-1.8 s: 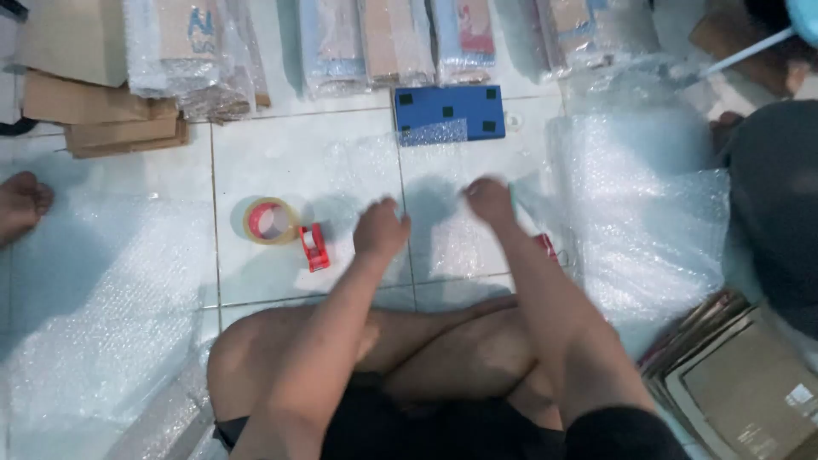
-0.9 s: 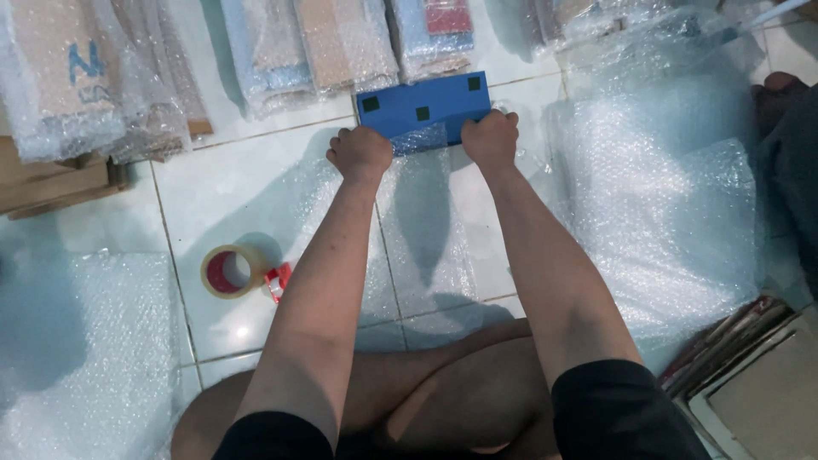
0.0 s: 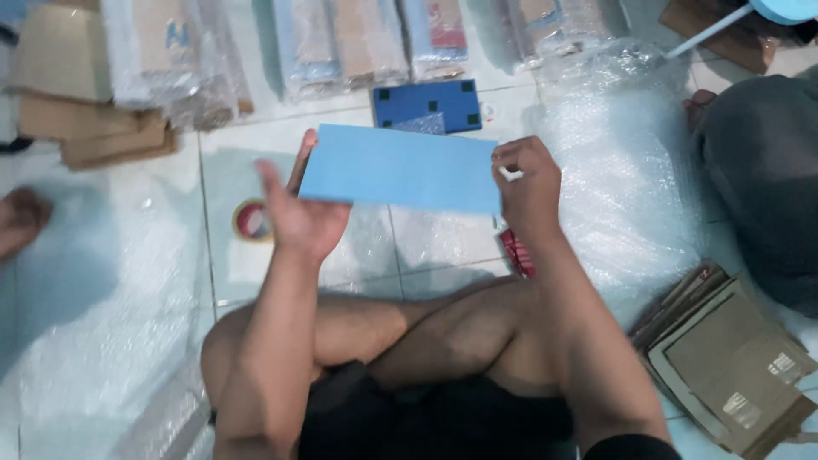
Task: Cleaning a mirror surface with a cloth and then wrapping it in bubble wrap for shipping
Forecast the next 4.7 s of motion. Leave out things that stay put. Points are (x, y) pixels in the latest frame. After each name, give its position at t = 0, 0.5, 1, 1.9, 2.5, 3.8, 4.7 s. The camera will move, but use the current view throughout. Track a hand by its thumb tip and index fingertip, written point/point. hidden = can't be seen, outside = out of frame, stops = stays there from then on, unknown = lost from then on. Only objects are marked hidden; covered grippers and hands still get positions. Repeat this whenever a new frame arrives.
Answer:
rectangular mirror with blue backing: (399, 169) (404, 212) (351, 182) (356, 190) (359, 198) (385, 209) (394, 211)
red checked cloth: (515, 252) (515, 252) (515, 252) (510, 262) (489, 222) (398, 155) (392, 159)
left hand: (264, 157)/(308, 136) (297, 184)/(315, 205) (236, 193)/(302, 167) (268, 202)/(299, 178) (282, 203)/(308, 186) (304, 199)/(351, 183) (316, 201)/(359, 187)
right hand: (492, 165)/(500, 167) (476, 169)/(479, 180) (537, 174)/(547, 161) (504, 260)/(517, 251) (495, 216)/(500, 212) (427, 174)/(431, 157) (418, 182)/(414, 160)

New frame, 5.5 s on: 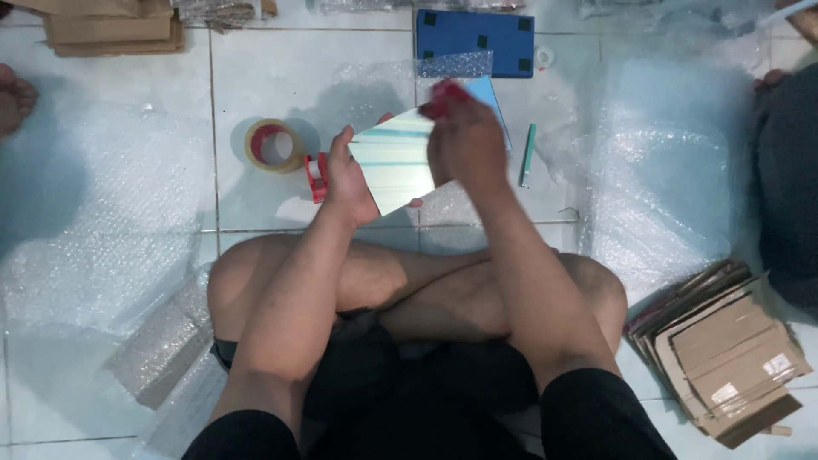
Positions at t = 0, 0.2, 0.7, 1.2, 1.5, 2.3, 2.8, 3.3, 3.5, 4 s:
rectangular mirror with blue backing: (428, 146) (431, 150) (430, 147) (429, 138) (427, 147) (427, 151) (427, 146) (420, 140) (415, 136) (403, 139)
red checked cloth: (447, 100) (394, 137) (376, 152) (375, 158) (457, 107) (488, 92) (476, 95) (476, 92) (377, 152) (381, 159)
left hand: (348, 120)/(386, 116) (354, 132)/(392, 132) (349, 124)/(386, 123) (341, 127)/(378, 114) (357, 129)/(392, 116) (354, 120)/(407, 127) (358, 129)/(389, 115) (348, 129)/(385, 112) (331, 124)/(377, 117) (321, 130)/(363, 122)
right hand: (426, 114)/(434, 95) (376, 154)/(382, 143) (366, 175)/(366, 153) (372, 183)/(371, 162) (432, 141)/(432, 116) (477, 109)/(487, 119) (483, 124)/(481, 118) (462, 100)/(468, 100) (379, 171)/(386, 160) (382, 181)/(389, 172)

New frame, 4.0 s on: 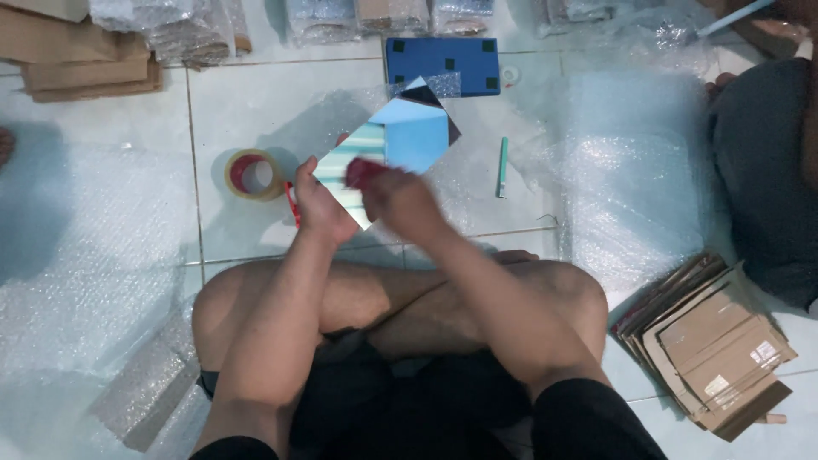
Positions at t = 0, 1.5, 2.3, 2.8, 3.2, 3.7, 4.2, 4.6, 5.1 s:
rectangular mirror with blue backing: (387, 153) (409, 160) (392, 160) (393, 153) (414, 165) (410, 160) (403, 155) (402, 162) (396, 163)
red checked cloth: (367, 174) (349, 184) (447, 122) (426, 125) (359, 163) (351, 164) (347, 179) (389, 145) (392, 149)
left hand: (307, 147)/(348, 139) (330, 153)/(362, 153) (315, 141)/(348, 140) (316, 141)/(337, 133) (334, 152)/(364, 149) (327, 148)/(358, 149) (325, 140)/(358, 147) (323, 151)/(357, 146) (319, 149)/(354, 149)
right hand: (369, 194)/(376, 186) (351, 183)/(357, 190) (427, 146)/(432, 151) (415, 150)/(423, 156) (363, 178)/(367, 172) (354, 178)/(357, 173) (356, 195)/(356, 186) (384, 170)/(394, 169) (385, 176)/(401, 181)

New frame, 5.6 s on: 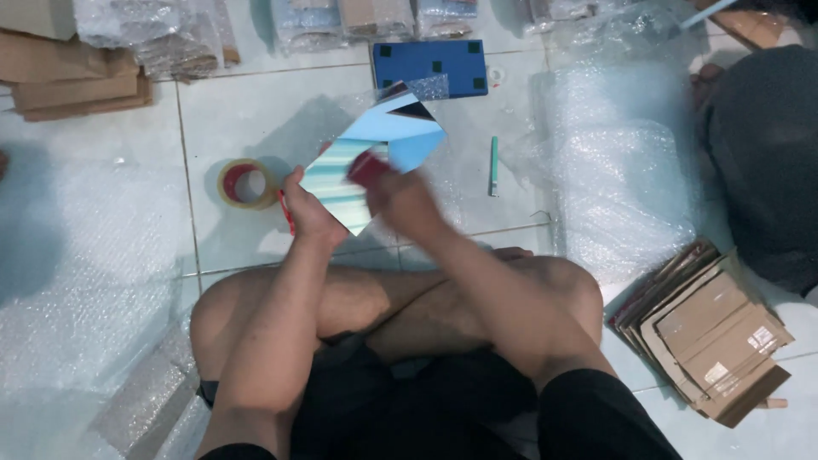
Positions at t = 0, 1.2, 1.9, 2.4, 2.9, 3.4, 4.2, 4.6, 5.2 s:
rectangular mirror with blue backing: (373, 158) (392, 160) (399, 173) (390, 173) (382, 162) (381, 158) (391, 166) (391, 174) (388, 163)
red checked cloth: (368, 171) (364, 148) (443, 122) (426, 123) (439, 123) (419, 127) (376, 138) (343, 184) (434, 114)
left hand: (296, 157)/(324, 153) (315, 154)/(350, 149) (326, 153)/(360, 150) (317, 151)/(349, 151) (305, 145)/(323, 146) (305, 147)/(329, 142) (317, 152)/(345, 153) (309, 159)/(339, 164) (313, 152)/(339, 145)
right hand: (381, 175)/(368, 190) (369, 171)/(377, 177) (433, 145)/(439, 150) (417, 148)/(420, 142) (431, 145)/(433, 142) (409, 150)/(410, 145) (373, 164)/(381, 165) (351, 198)/(352, 189) (426, 140)/(431, 137)

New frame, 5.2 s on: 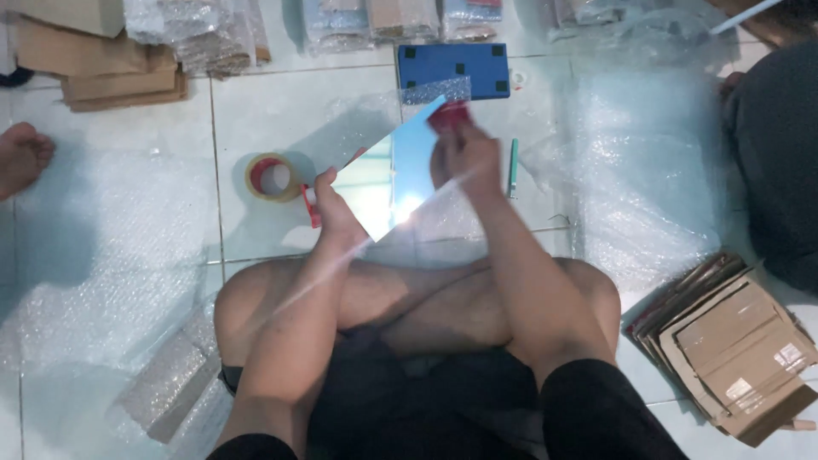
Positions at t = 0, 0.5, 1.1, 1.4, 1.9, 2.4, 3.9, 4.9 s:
red checked cloth: (450, 120) (450, 123) (452, 127) (371, 161) (369, 169) (354, 190) (352, 201) (350, 197)
left hand: (335, 158)/(359, 151) (346, 157)/(368, 159) (351, 158)/(348, 164) (343, 162)/(369, 156) (325, 169)/(362, 161) (322, 169)/(355, 163) (318, 165)/(349, 163) (323, 166)/(349, 167)
right hand: (443, 145)/(447, 142) (436, 139)/(441, 151) (436, 145)/(442, 148) (370, 181)/(372, 184) (378, 188)/(383, 194) (364, 205)/(364, 199) (361, 212)/(360, 208) (356, 207)/(361, 212)

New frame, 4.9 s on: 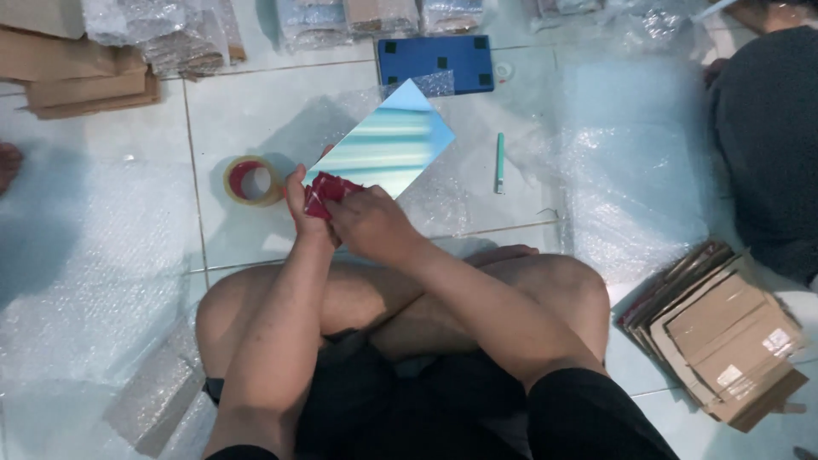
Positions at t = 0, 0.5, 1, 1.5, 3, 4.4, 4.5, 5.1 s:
rectangular mirror with blue backing: (380, 153) (392, 167) (376, 157) (372, 147) (387, 164) (384, 174) (383, 175) (371, 165)
red checked cloth: (327, 194) (331, 177) (322, 190) (325, 192) (331, 193) (361, 158) (328, 184) (361, 163)
left hand: (297, 162)/(326, 162) (309, 165)/(334, 160) (296, 159)/(325, 162) (287, 154)/(319, 160) (307, 167)/(337, 163) (317, 161)/(329, 167) (308, 170)/(332, 168) (295, 167)/(326, 161)
right hand: (334, 204)/(340, 209) (341, 187)/(346, 193) (332, 200)/(340, 207) (337, 204)/(347, 217) (341, 197)/(346, 208) (366, 175)/(367, 175) (337, 197)/(335, 190) (366, 187)/(370, 189)

